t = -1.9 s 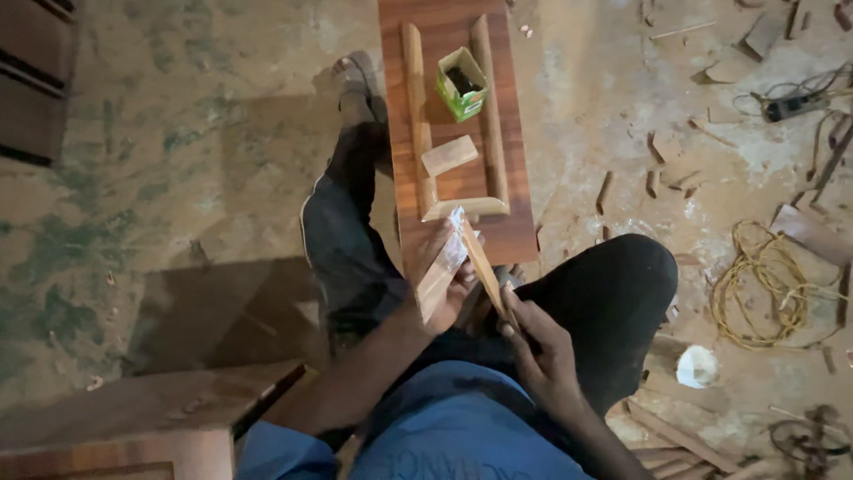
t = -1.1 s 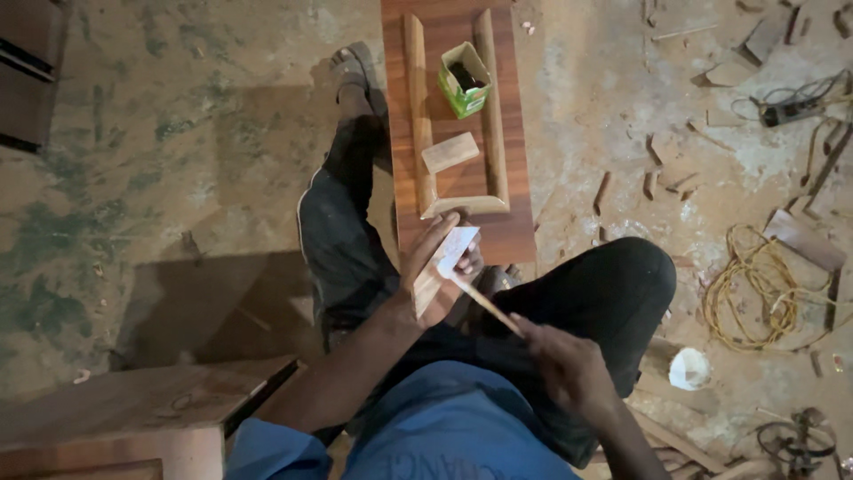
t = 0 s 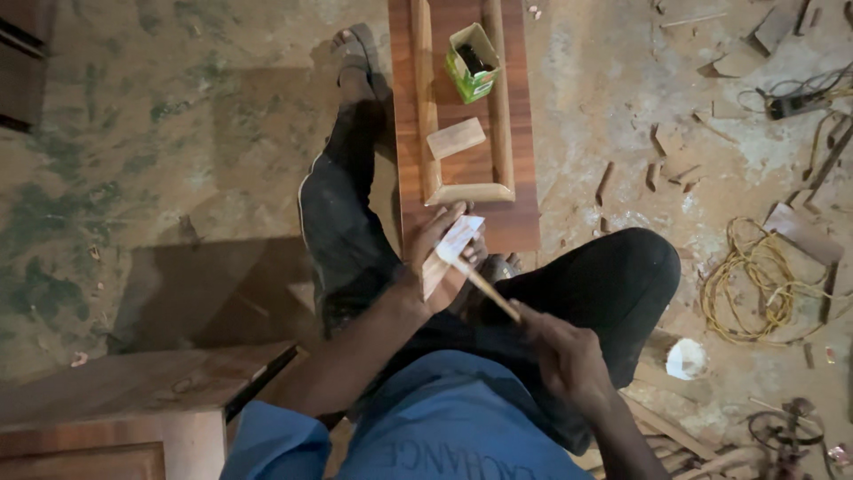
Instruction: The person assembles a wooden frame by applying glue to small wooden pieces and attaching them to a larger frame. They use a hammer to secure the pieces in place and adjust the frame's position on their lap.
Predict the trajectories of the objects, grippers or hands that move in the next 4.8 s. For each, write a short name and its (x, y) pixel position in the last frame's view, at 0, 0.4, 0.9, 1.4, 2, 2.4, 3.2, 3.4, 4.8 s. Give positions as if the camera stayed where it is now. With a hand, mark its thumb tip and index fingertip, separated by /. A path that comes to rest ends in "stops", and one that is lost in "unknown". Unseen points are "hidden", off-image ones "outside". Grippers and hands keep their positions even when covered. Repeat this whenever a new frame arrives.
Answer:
short mitered wooden molding piece: (449, 255) (453, 259) (451, 248) (448, 238) (467, 254) (473, 247) (474, 235) (480, 245) (474, 253)
flat wooden glue stick: (481, 285) (479, 278) (486, 280) (493, 294) (512, 242) (506, 235) (520, 239) (512, 238) (526, 243)
left hand: (459, 207)/(472, 211) (463, 209)/(476, 212) (461, 202)/(467, 210) (455, 192)/(461, 193) (456, 200)/(460, 192) (463, 244)/(481, 229) (478, 275)/(483, 245) (478, 283)/(480, 255) (464, 290)/(457, 266)
right hand: (545, 340)/(518, 301) (526, 325)/(510, 297) (532, 328)/(512, 299) (526, 333)/(513, 305) (482, 329)/(499, 288) (480, 309)/(499, 272) (540, 299)/(534, 270) (542, 290)/(540, 262) (573, 282)/(565, 262)

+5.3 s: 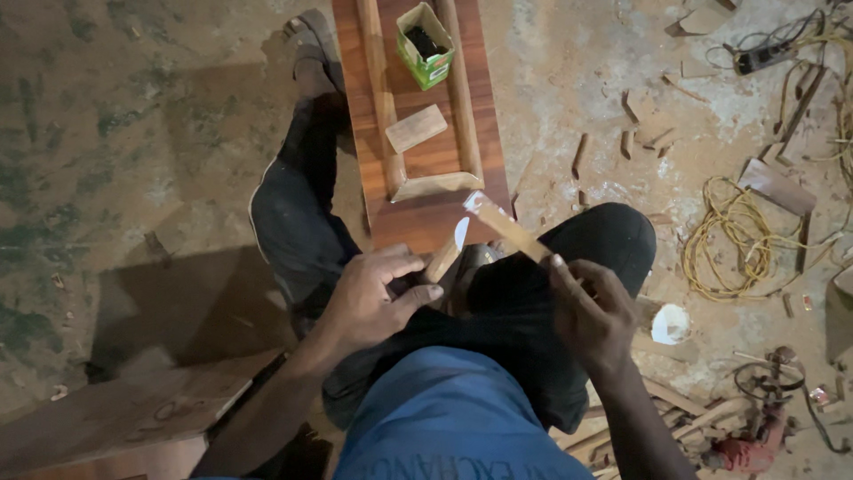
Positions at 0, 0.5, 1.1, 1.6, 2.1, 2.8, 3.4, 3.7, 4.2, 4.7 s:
short mitered wooden molding piece: (448, 252) (439, 242) (382, 206) (401, 216) (395, 212) stops
flat wooden glue stick: (508, 228) (522, 234) (488, 235) (467, 225) (469, 229) (475, 223) (449, 253) (475, 226) (485, 201) (682, 234)
left hand: (440, 294)/(429, 270) (436, 278)/(436, 251) (383, 213)/(381, 197) (394, 221)/(398, 210) (397, 227)/(391, 205) (396, 230)/(386, 209) (389, 224)/(382, 208) (385, 223)/(388, 213) stops
right hand: (553, 273)/(551, 265) (551, 285)/(540, 261) (495, 294)/(491, 266) (474, 288)/(478, 256) (491, 296)/(487, 266) (490, 293)/(481, 271) (483, 305)/(472, 285) (497, 290)/(500, 260) (509, 276)/(512, 250) (670, 295)/(686, 280)

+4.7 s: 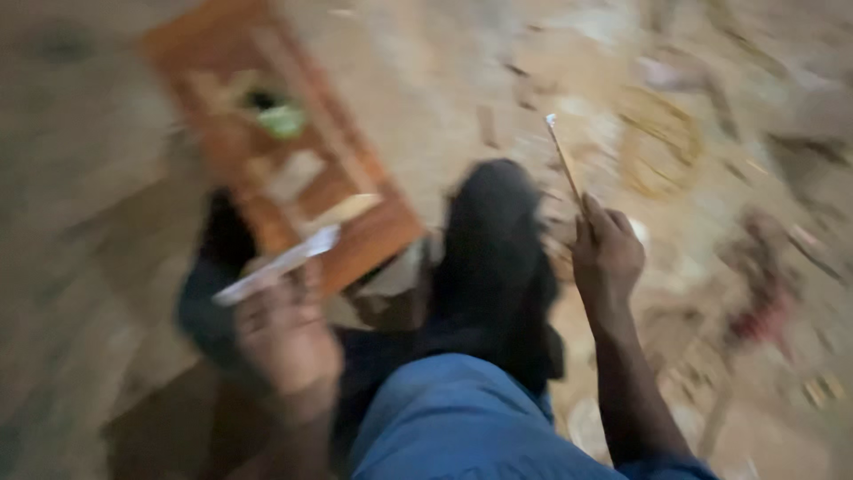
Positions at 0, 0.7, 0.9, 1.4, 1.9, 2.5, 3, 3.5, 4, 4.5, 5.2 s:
short mitered wooden molding piece: (277, 267) (195, 223) (132, 137) (196, 36) (219, 37) (230, 39) (234, 42) (223, 48) (229, 48) (226, 47) (236, 51)
flat wooden glue stick: (566, 163) (615, 237) (627, 256) hidden hidden hidden hidden hidden hidden hidden hidden
left hand: (267, 282)/(273, 269) (193, 248)/(186, 236) (158, 154)/(139, 127) (197, 41)/(196, 23) (216, 42)/(213, 19) (226, 41)/(224, 29) (232, 49)/(229, 33) (180, 56)/(174, 44) (193, 56)/(180, 40) (190, 55)/(183, 46) (251, 160)/(251, 152)
right hand: (583, 221)/(589, 201) (623, 271)/(631, 270) (636, 252)/(653, 245) (346, 23)/(337, 2) (257, 2)/outside (250, 11)/(240, 4) (250, 14)/(243, 9) (250, 14)/(242, 9) (251, 13)/(244, 6) (262, 34)/(253, 26) (379, 137)/(380, 131)

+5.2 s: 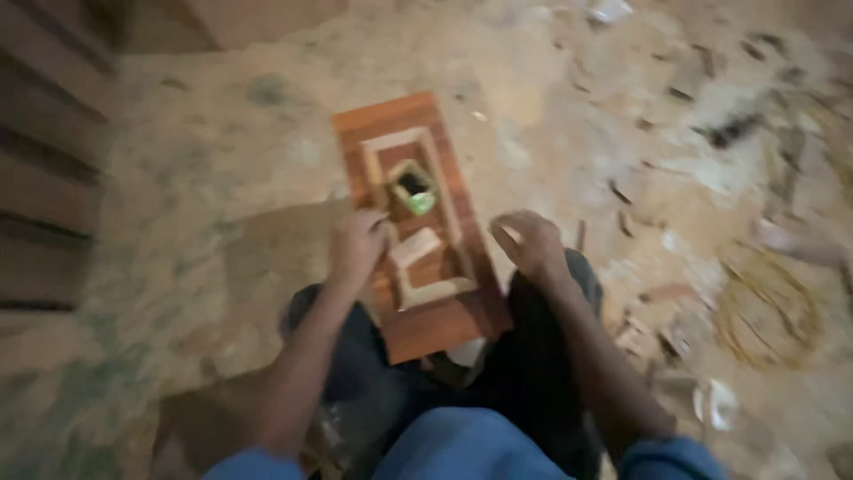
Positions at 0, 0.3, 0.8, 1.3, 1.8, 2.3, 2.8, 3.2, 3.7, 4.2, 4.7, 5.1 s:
hammer with wooden handle: hidden hidden (592, 394) (599, 312) (527, 246) (532, 237) (544, 240) (555, 272) (526, 320) (540, 352) (528, 349) (527, 342)
small metal nail: hidden hidden hidden hidden hidden hidden hidden hidden hidden (419, 282) (432, 283) (442, 283)
left hand: (379, 227)/(381, 219) (351, 266)/(344, 268) (352, 300)/(347, 314) (304, 336)/(298, 328) (400, 178)/(393, 169) (400, 175)/(396, 174) (423, 259)/(423, 259) (428, 264)/(423, 262) (422, 299)/(427, 285) (407, 300)/(419, 279) (424, 298)/(427, 290) (439, 286)/(433, 275)
right hand: (491, 235)/(493, 229) (603, 346)/(609, 337) (565, 389)/(571, 407) (589, 335)/(597, 349) (536, 305)/(544, 302) (539, 296)/(546, 292) (548, 303)/(556, 301) (560, 341)/(567, 337) (538, 393)/(537, 386) (550, 401)/(541, 394) (543, 422)/(533, 398) (551, 411)/(541, 391)

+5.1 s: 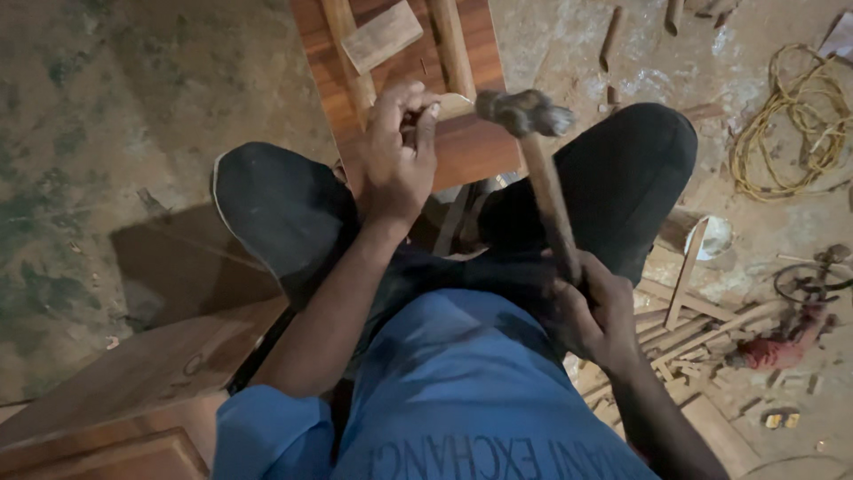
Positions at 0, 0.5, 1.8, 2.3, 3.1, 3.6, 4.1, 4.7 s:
hammer with wooden handle: (546, 193) (531, 186) (563, 162) (570, 170) (518, 165) (569, 178) (519, 170) (512, 160)
left hand: (434, 107)/(426, 89) (438, 111)/(426, 88) (394, 112)/(386, 80) (438, 112)/(418, 89) (417, 108)/(414, 96) (418, 100)/(410, 99) (421, 106)/(415, 91) (428, 105)/(417, 91)
right hand: (565, 278)/(553, 253) (568, 268)/(579, 232) (584, 268)/(602, 225) (603, 249)/(612, 208) (581, 245)/(587, 204) (585, 244)/(590, 207) (576, 250)/(578, 223) (573, 240)/(582, 199)

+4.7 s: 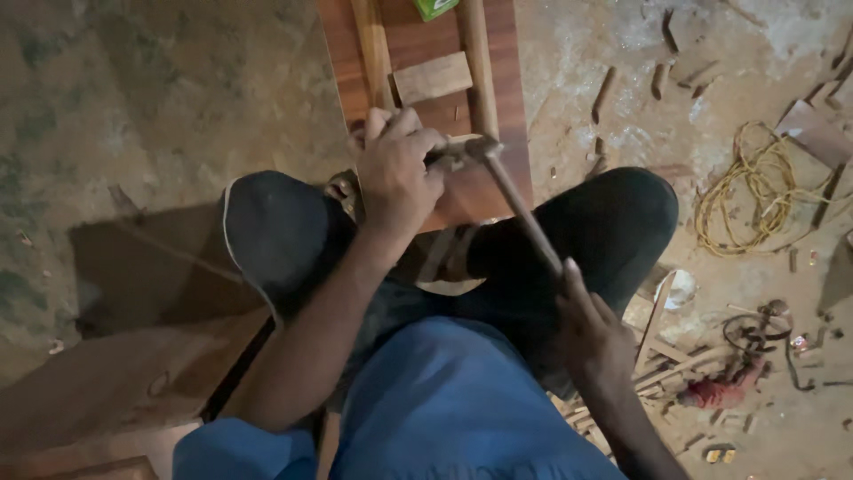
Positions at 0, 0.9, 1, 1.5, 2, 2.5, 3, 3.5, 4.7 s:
hammer with wooden handle: (522, 216) (582, 205) (579, 207) (577, 209) (557, 218) (516, 227) (507, 221) (501, 214) (589, 276)
small metal nail: (456, 113) hidden hidden hidden (418, 158) (424, 162) (420, 161) hidden hidden
left hand: (453, 160)/(445, 147) (457, 120)/(463, 100) (457, 115)/(466, 99) (442, 126)/(448, 117) (410, 157)/(404, 139) (412, 163)/(402, 137) (411, 164)/(401, 139) (409, 163)/(401, 138) (398, 159)/(379, 112)
right hand: (574, 300)/(587, 263) (595, 306)/(612, 265) (594, 306)/(611, 265) (586, 307)/(606, 268) (579, 317)/(596, 276) (561, 319)/(570, 283) (559, 318)/(569, 281) (555, 317)/(559, 277) (592, 314)/(597, 296)

